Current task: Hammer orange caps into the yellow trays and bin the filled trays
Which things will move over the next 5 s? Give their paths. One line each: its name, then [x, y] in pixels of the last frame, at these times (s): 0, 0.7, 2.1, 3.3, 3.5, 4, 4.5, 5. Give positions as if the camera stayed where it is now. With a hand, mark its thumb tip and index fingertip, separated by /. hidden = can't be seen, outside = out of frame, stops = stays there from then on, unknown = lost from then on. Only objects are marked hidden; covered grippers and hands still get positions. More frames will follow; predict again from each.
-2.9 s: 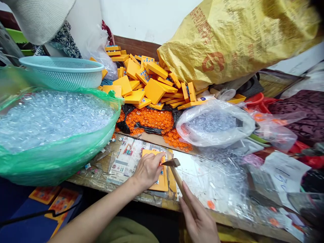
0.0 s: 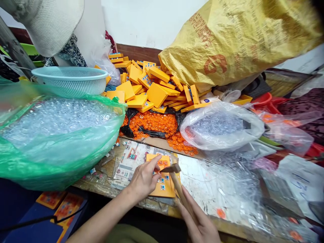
wooden-handled hammer: [180, 192] [192, 189] [177, 206] hidden hidden [196, 185] [193, 187] [181, 203]
small orange cap: hidden [143, 157] hidden [153, 178] stops
small orange cap: hidden hidden hidden hidden hidden [144, 134] [138, 159] [159, 178]
left hand: [157, 173]/[161, 156] [142, 156]/[145, 157] [150, 178]/[151, 158] [149, 180]/[152, 156] [149, 182]/[152, 156] [140, 136]/[145, 135] [138, 161]/[143, 156] [157, 180]/[164, 161]
right hand: [183, 204]/[181, 188] [187, 193]/[195, 182] [176, 217]/[176, 198] unknown

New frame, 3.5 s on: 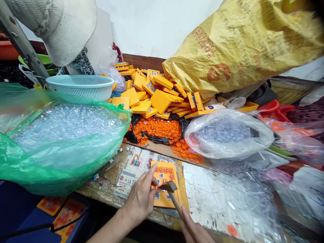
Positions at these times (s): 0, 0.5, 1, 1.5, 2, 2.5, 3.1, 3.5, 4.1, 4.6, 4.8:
wooden-handled hammer: hidden [204, 198] [202, 201] [188, 218] [185, 215] [202, 203] [205, 205] [202, 217] [192, 217] [210, 210] [209, 208]
small orange cap: hidden [148, 141] [142, 167] [164, 188] [161, 188] [164, 191] stops
small orange cap: hidden hidden hidden hidden hidden hidden hidden [171, 185] [168, 189] [170, 192] [170, 192]
small orange cap: hidden hidden hidden hidden hidden hidden hidden hidden hidden [150, 151] [147, 171]
left hand: [153, 191]/[156, 164] [144, 143]/[149, 141] [141, 168]/[146, 163] [161, 190]/[169, 170] [161, 191]/[159, 165] [151, 144]/[154, 145] [149, 156]/[152, 158] [167, 187]/[172, 173] [168, 192]/[171, 174] [147, 154]/[150, 154] [144, 169]/[147, 171]

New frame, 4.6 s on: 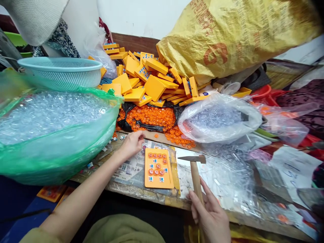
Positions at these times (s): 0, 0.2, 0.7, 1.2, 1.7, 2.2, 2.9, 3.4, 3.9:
wooden-handled hammer: [197, 186] [196, 185] [175, 200] [169, 201] [182, 188] [171, 155] stops
yellow plastic tray: [158, 168] [158, 168] [158, 168] [158, 168] [158, 168] [156, 171] [152, 179] [151, 181] [151, 187]
small orange cap: [142, 137] [139, 156] [149, 180] [147, 179] [150, 184] stops
clear plastic strip: hidden hidden hidden hidden hidden hidden [171, 181] [163, 185] [151, 171]
left hand: [141, 141]/[144, 141] [138, 156]/[141, 157] [149, 181]/[154, 164] [149, 180]/[149, 161] [148, 165]/[143, 154] [152, 165]/[153, 156] [143, 167]/[147, 158] [143, 169]/[145, 160] [149, 172]/[150, 163]
right hand: [191, 188]/[199, 178] [190, 188]/[198, 177] [180, 218]/[179, 197] [175, 221]/[172, 198] [177, 176]/[174, 163] [204, 163]/[203, 159] [173, 185]/[170, 179] [172, 192]/[166, 185] [159, 181]/[151, 174]

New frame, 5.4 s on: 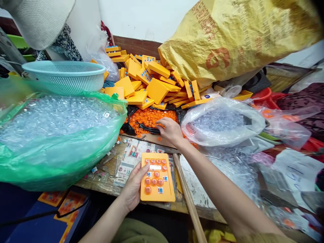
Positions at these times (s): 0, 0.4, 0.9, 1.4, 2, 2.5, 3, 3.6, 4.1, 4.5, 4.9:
yellow plastic tray: [157, 177] [157, 182] [156, 186] [154, 185] [153, 185] [157, 176] stops
left hand: [152, 165]/[152, 160] [150, 164]/[152, 159] [154, 175]/[153, 162] [155, 175]/[154, 161] [154, 176]/[152, 161] [149, 168]/[151, 157] [149, 171]/[151, 160] [147, 172]/[145, 160] [146, 172]/[143, 159] [145, 169]/[143, 158] [143, 166]/[143, 158]
right hand: [158, 123]/[157, 123] [95, 130]/[94, 126] [87, 135]/[88, 131] [84, 124]/[78, 120] [89, 114]/[84, 116] [159, 170]/[159, 164] [155, 179]/[149, 174] [151, 175]/[166, 152] [152, 176]/[165, 153] [154, 171]/[166, 151] [198, 121]/[200, 119]

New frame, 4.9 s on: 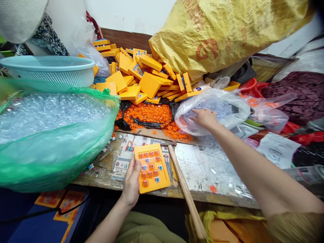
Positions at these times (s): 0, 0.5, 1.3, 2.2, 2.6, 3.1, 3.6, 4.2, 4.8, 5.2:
yellow plastic tray: [151, 167] [151, 168] [149, 166] [150, 169] [149, 168] [149, 161] [151, 163] [151, 164] [152, 164] [151, 161]
clear plastic strip: hidden [204, 107] [169, 166] [152, 165] [148, 155] [148, 155] [148, 155] [148, 155] [148, 155] hidden
left hand: [139, 158]/[139, 152] [140, 159]/[140, 152] [148, 163]/[140, 152] [145, 166]/[138, 153] [147, 163]/[140, 152] [147, 159]/[142, 149] [149, 159]/[144, 151] [152, 165]/[141, 149] [153, 166]/[144, 149] [150, 164]/[141, 150]
right hand: [190, 113]/[192, 111] [204, 106]/[199, 106] [168, 169]/[170, 166] [155, 168]/[159, 157] [156, 166]/[158, 156] [159, 126]/[160, 121] [153, 137]/[154, 132] [195, 115]/[198, 110] [202, 150]/[193, 145] [210, 140]/[210, 139]

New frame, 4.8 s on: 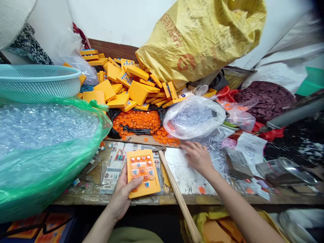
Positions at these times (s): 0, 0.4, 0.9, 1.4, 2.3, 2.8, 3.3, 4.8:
wooden-handled hammer: [178, 194] [178, 194] [178, 194] [178, 194] [178, 194] [178, 194] [178, 194] [174, 188]
yellow plastic tray: [142, 173] [142, 169] [143, 170] [144, 171] [125, 180] [113, 173] [113, 171] [109, 168]
yellow plastic tray: [138, 93] [138, 93] [138, 93] [138, 93] [138, 93] [138, 93] [136, 92] [152, 171]
clear plastic strip: hidden [192, 144] [187, 149] [148, 186] [130, 194] hidden hidden hidden
left hand: [143, 175]/[134, 158] [140, 173]/[131, 158] [140, 174]/[130, 159] [147, 182]/[133, 159] [126, 186]/[120, 166] [115, 190]/[105, 168] [119, 180]/[118, 166] [145, 138]/[145, 140]
right hand: [189, 153]/[181, 149] [196, 144]/[195, 142] [189, 153]/[191, 151] [156, 188]/[151, 186] [132, 195]/[139, 172] [131, 143]/[135, 130] [139, 89]/[143, 87] [170, 180]/[170, 164]

